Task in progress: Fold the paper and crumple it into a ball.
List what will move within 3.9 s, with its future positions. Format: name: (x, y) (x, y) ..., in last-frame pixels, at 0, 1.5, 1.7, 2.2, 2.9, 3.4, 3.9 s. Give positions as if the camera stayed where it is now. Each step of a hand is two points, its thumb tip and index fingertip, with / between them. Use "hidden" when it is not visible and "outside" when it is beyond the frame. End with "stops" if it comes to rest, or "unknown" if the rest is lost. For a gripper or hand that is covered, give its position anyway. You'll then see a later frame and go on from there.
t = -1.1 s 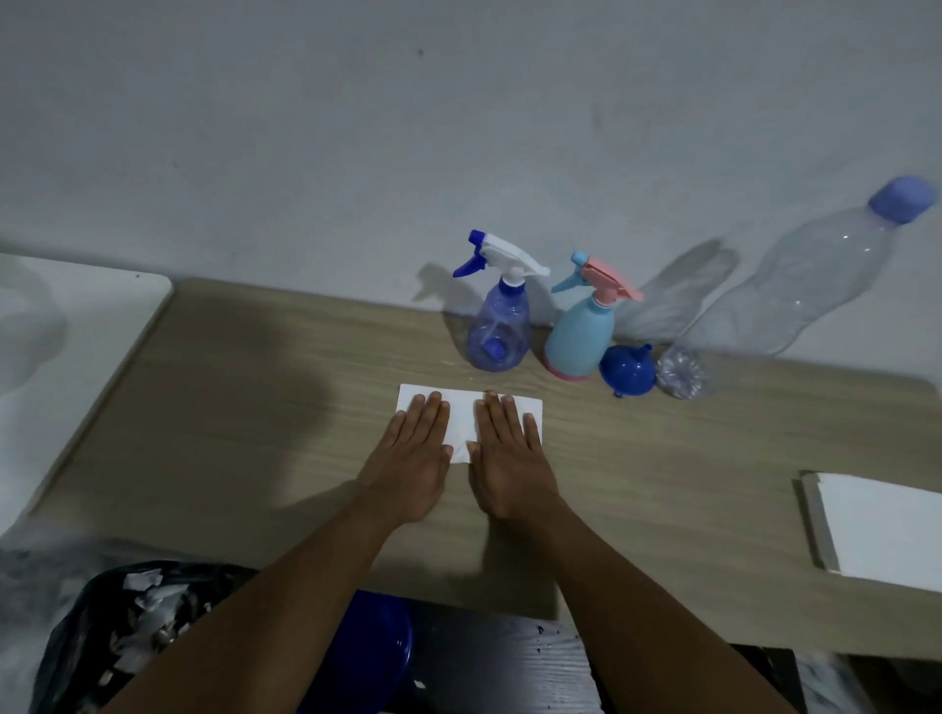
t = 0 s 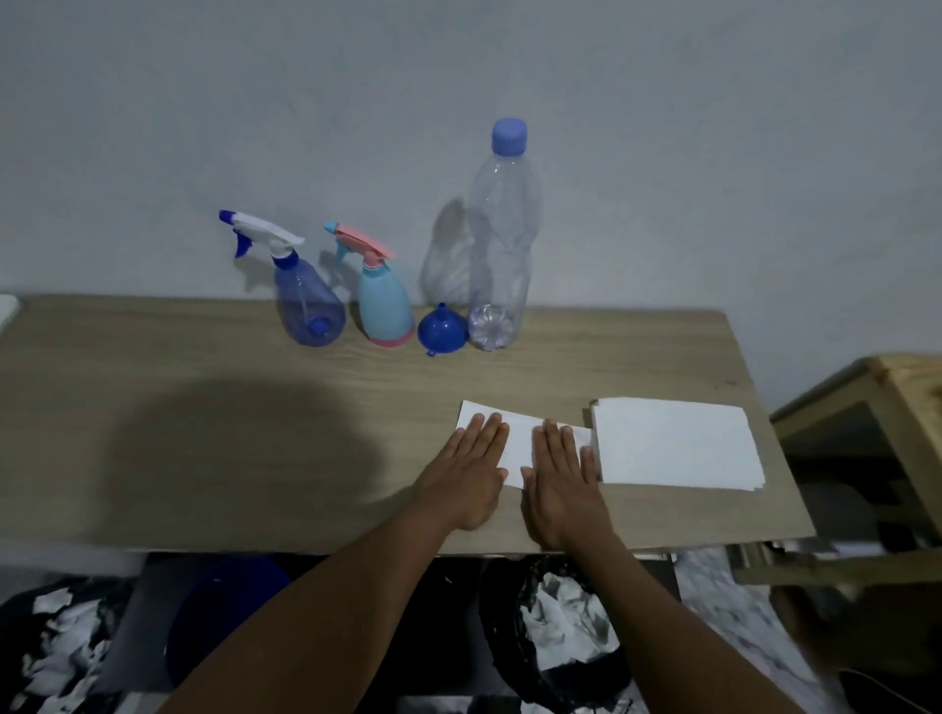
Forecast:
white paper sheet: (523, 446) (275, 405) (273, 393) (268, 421) (281, 435) (307, 443) (522, 504)
left hand: (501, 463)/(500, 418) (259, 439)/(255, 385) (259, 424)/(257, 372) (213, 429)/(226, 415) (240, 445)/(249, 446) (273, 453)/(277, 456) (517, 509)/(520, 511)
right hand: (530, 467)/(543, 427) (275, 427)/(292, 386) (272, 409)/(287, 371) (308, 444)/(298, 416) (309, 460)/(300, 447) (350, 460)/(329, 451) (515, 541)/(524, 512)

